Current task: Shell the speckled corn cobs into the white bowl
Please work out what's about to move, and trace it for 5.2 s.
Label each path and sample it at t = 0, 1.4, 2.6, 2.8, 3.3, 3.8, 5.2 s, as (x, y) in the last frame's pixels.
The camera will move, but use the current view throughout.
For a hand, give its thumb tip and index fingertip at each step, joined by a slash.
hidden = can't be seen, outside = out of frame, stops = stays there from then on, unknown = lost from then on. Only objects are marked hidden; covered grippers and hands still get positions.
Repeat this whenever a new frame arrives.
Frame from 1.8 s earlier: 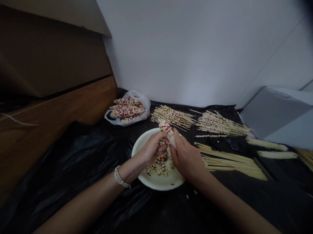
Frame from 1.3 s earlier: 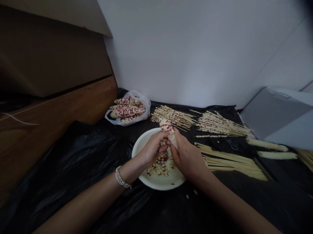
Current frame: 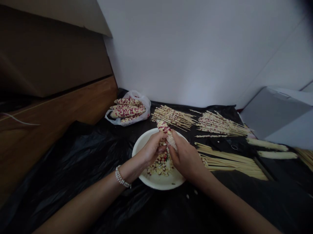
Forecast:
partly shelled speckled corn cob: (169, 136) (173, 132) (171, 134) (169, 135) (185, 124) (188, 123) (172, 135)
left hand: (168, 138)/(165, 141) (174, 133)/(171, 135) (168, 135)/(167, 140) (166, 136)/(165, 139) (171, 137)/(176, 133) (204, 177)/(215, 171) (169, 131)/(171, 129)
right hand: (171, 145)/(171, 131) (178, 141)/(177, 125) (171, 146)/(172, 128) (171, 147)/(171, 128) (184, 134)/(183, 119) (188, 132)/(187, 116) (172, 139)/(169, 133)

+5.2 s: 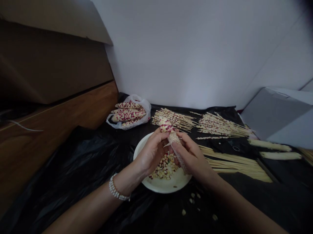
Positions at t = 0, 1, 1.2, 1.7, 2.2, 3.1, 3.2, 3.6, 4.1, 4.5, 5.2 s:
left hand: (170, 134)/(172, 133) (170, 137)/(171, 135) (170, 143)/(171, 135) (174, 135)/(175, 134) (169, 141)/(169, 140) (168, 138)/(168, 135) (168, 138)/(169, 135) (169, 143)/(169, 137) (171, 145)/(170, 139) (171, 146)/(172, 137) (172, 137)/(172, 135)
right hand: (173, 142)/(170, 136) (172, 146)/(170, 136) (172, 146)/(170, 136) (173, 146)/(171, 136) (170, 150)/(167, 140) (173, 146)/(171, 137) stops

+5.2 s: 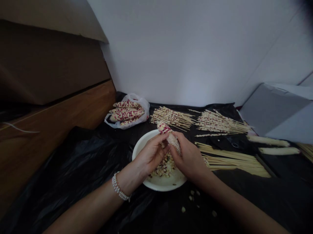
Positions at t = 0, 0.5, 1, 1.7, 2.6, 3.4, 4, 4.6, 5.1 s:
partly shelled speckled corn cob: (171, 138) (169, 139) (170, 139) (170, 139) (169, 140) (167, 142) (167, 142) (166, 143) (170, 139)
left hand: (170, 135)/(169, 133) (169, 144)/(167, 138) (167, 140)/(167, 136) (167, 137)/(167, 134) (166, 142)/(167, 135) (167, 138)/(168, 136) (166, 140)/(166, 137) (168, 141)/(166, 142) (168, 150)/(170, 140)
right hand: (171, 145)/(169, 134) (171, 147)/(168, 136) (171, 146)/(169, 135) (171, 146)/(169, 135) (170, 148)/(168, 136) (169, 148)/(167, 137) (169, 149)/(167, 139) (169, 151)/(167, 141) (172, 146)/(168, 137)

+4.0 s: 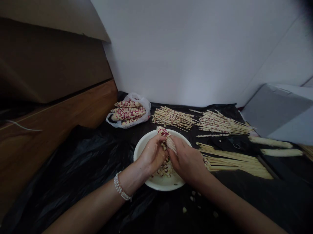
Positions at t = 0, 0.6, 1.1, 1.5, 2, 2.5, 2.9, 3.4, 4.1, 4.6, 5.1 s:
left hand: (167, 140)/(167, 137) (170, 141)/(168, 142) (169, 150)/(171, 140) (169, 137)/(170, 134) (166, 134)/(168, 131) (167, 140)/(168, 133) (167, 132)/(169, 130) (167, 138)/(169, 134) (171, 133)/(173, 133) (167, 139)/(169, 135) (164, 136)/(166, 131)
right hand: (170, 149)/(169, 138) (170, 151)/(168, 140) (173, 146)/(170, 136) (173, 144)/(171, 136) (172, 143)/(170, 134) (172, 143)/(169, 136) (172, 143)/(170, 137) (171, 145)/(169, 138) (171, 145)/(170, 138) (169, 149)/(167, 138) (171, 144)/(169, 137)

